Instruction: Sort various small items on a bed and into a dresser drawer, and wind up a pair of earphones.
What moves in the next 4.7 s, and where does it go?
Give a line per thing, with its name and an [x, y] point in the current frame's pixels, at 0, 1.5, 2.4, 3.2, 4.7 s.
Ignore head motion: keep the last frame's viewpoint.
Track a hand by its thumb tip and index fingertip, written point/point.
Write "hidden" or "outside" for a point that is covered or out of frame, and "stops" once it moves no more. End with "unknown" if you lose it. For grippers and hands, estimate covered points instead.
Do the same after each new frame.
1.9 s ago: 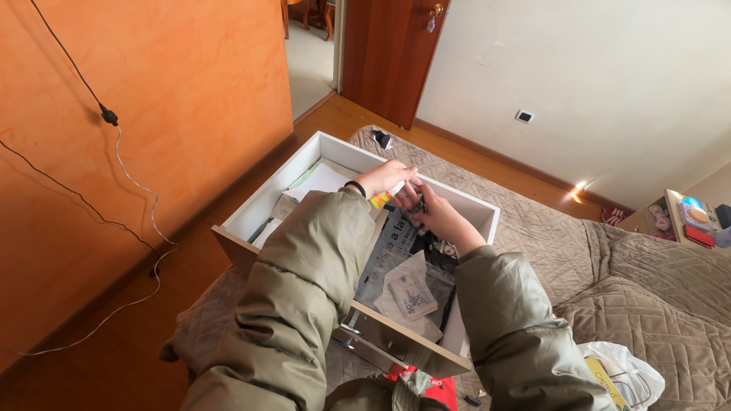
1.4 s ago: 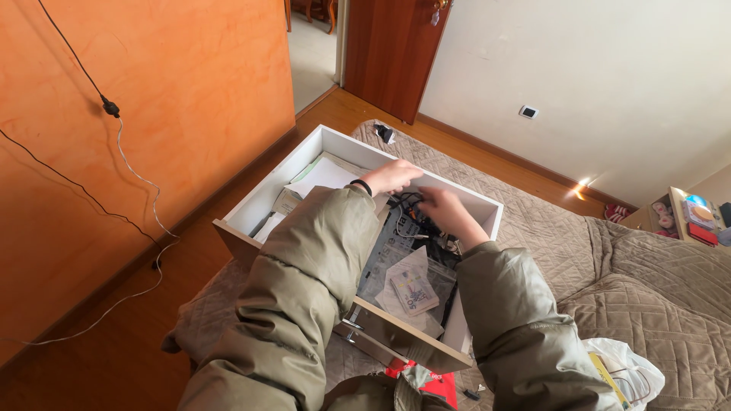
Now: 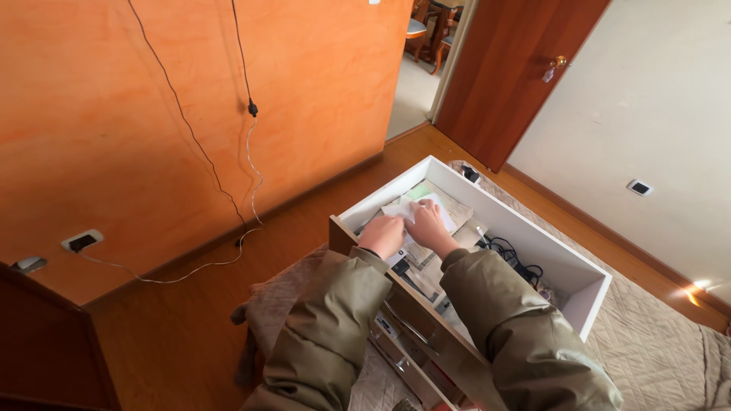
clear syringe packet: hidden outside [478, 367] outside [609, 347]
left hand: [401, 231]/[397, 228] outside [496, 393]/[492, 361] outside/[501, 397] [629, 370]/[614, 353]
right hand: [401, 220]/[408, 202] outside outside outside [616, 315]/[610, 303]

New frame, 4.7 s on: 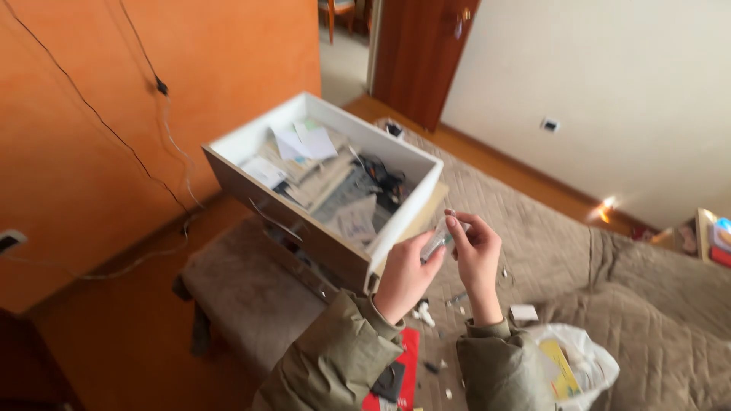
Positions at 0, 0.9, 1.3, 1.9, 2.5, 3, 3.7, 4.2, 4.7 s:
clear syringe packet: [439, 239] [340, 238] [338, 245] [350, 244] [369, 242] hidden hidden hidden hidden
flat black plastic piece: [433, 313] [433, 313] [433, 313] [433, 313] [433, 313] [433, 313] [433, 313] [435, 323] [441, 365]
left hand: [444, 247]/[439, 241] [321, 203]/[319, 200] [325, 238]/[333, 235] [386, 205]/[386, 196] [556, 347]/[552, 334] [463, 400]/[463, 393] [426, 348]/[430, 341] [430, 331]/[435, 317] [435, 367]/[436, 359]
right hand: [450, 220]/[449, 214] [345, 222]/[346, 221] [349, 235]/[345, 223] [402, 198]/[394, 193] [560, 338]/[554, 327] outside/[499, 401] [447, 399]/[451, 381] [467, 382]/[460, 375] [457, 368]/[449, 362]

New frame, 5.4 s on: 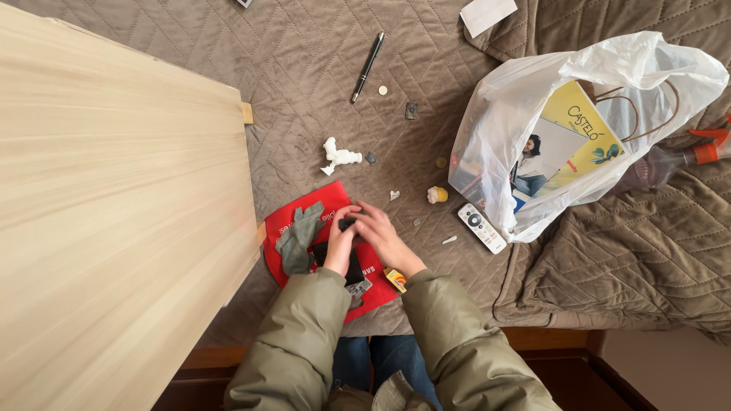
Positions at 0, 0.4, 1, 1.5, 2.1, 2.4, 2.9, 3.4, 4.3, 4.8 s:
flat black plastic piece: [346, 224] [340, 215] [353, 215] [364, 211] [421, 227] [412, 227] [402, 220] [367, 223] [394, 222] [381, 219]
small dark square packet: [411, 111] [411, 111] [398, 114] [425, 165] [524, 203] [564, 227] [492, 183] hidden hidden hidden
yellow and white cupcake toy: [437, 195] [437, 195] [437, 195] [437, 195] [437, 195] [437, 195] [437, 195] [437, 195] [428, 180] [418, 226]
left hand: [358, 224]/[353, 207] [354, 210]/[354, 207] [372, 213]/[362, 219] [385, 211]/[375, 217] [446, 231]/[435, 235] [434, 230]/[423, 234] [422, 221]/[425, 217] [380, 222]/[378, 220] [404, 226]/[398, 217] [397, 218]/[395, 217]
right hand: [361, 226]/[351, 216] [371, 168]/[377, 145] [395, 118]/[403, 118] [423, 167]/[426, 155] [543, 211]/[539, 185] [560, 237]/[578, 216] [504, 199]/[509, 174] [440, 226]/[432, 217] [417, 177]/[427, 174] [399, 229]/[405, 219]

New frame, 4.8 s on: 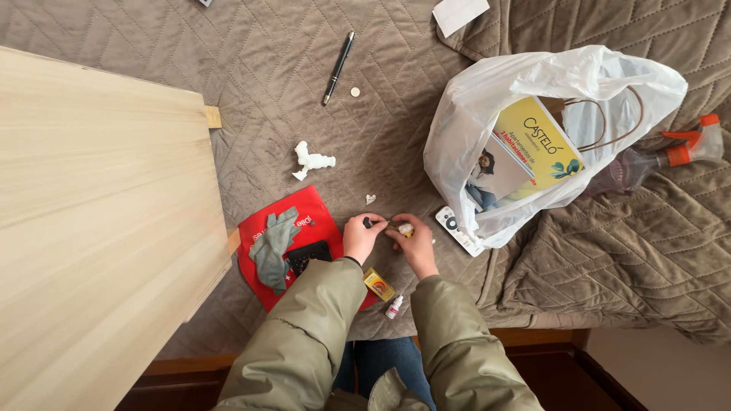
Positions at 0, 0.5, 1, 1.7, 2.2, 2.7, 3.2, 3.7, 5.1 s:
flat black plastic piece: [368, 223] [349, 213] [331, 196] [330, 205] [331, 217] outside hidden hidden hidden
yellow and white cupcake toy: [405, 229] [401, 218] [395, 175] [365, 123] [372, 197] outside hidden hidden hidden
silver coin: [355, 91] [355, 91] [355, 91] [338, 115] hidden hidden hidden hidden hidden
left hand: [385, 221]/[382, 220] [365, 205]/[362, 204] [344, 185]/[339, 187] [345, 199]/[342, 199] [315, 194]/[335, 199] outside/[237, 389] unknown
right hand: [387, 233]/[393, 223] [385, 222]/[389, 216] [371, 175]/[379, 173] [348, 123]/[356, 121] [364, 174]/[362, 183] outside unknown

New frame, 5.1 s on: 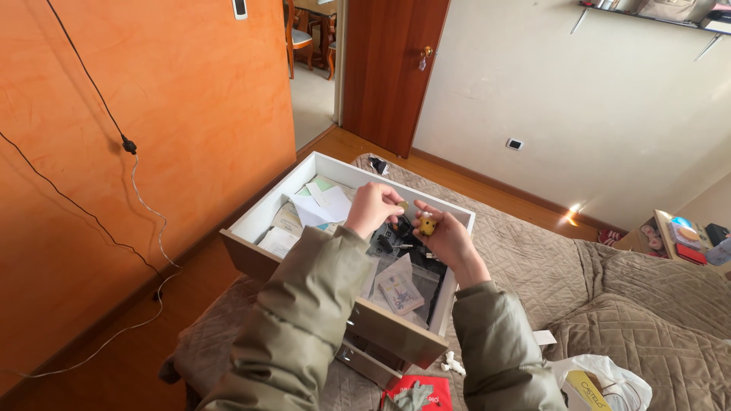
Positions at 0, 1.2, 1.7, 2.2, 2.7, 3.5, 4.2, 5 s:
yellow and white cupcake toy: [427, 225] hidden hidden hidden hidden [507, 368] outside outside
brass coin: [402, 204] hidden hidden hidden [433, 210] [471, 369] outside hidden
left hand: [402, 209]/[402, 205] [398, 224]/[406, 227] [399, 222]/[401, 229] [399, 230]/[404, 224] [433, 211]/[434, 210] [467, 369]/[470, 366] outside outside
right hand: [433, 211]/[416, 203] [418, 235]/[427, 226] [424, 242]/[423, 237] [410, 231]/[413, 230] [435, 224]/[442, 223] [495, 375]/[501, 352] outside [459, 391]/[463, 390]

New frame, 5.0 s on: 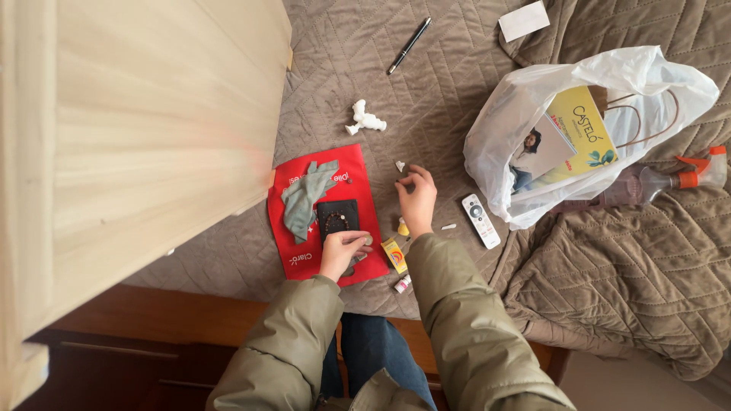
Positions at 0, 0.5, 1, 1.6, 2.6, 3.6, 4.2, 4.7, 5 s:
tiny white paper scrap: [400, 166] [396, 179] [474, 182] hidden hidden hidden hidden hidden hidden
white card: [523, 21] [523, 21] [523, 21] [523, 21] [523, 21] [523, 21] [489, 50] [457, 99] [454, 127]
left hand: [364, 239]/[369, 233] [355, 228]/[365, 229] [397, 213]/[392, 232] [399, 225]/[398, 239] [389, 241]/[394, 252] [371, 193]/[372, 168] [369, 189]/[372, 180] [372, 183]/[376, 173] [401, 171]/[391, 175]
right hand: [398, 184]/[404, 182] [397, 182]/[400, 179] [471, 187]/[477, 187] [535, 189]/[546, 195] [519, 192]/[525, 196] [437, 115]/[459, 86] [458, 79]/[487, 72] [448, 124]/[448, 108] [458, 142]/[454, 123]

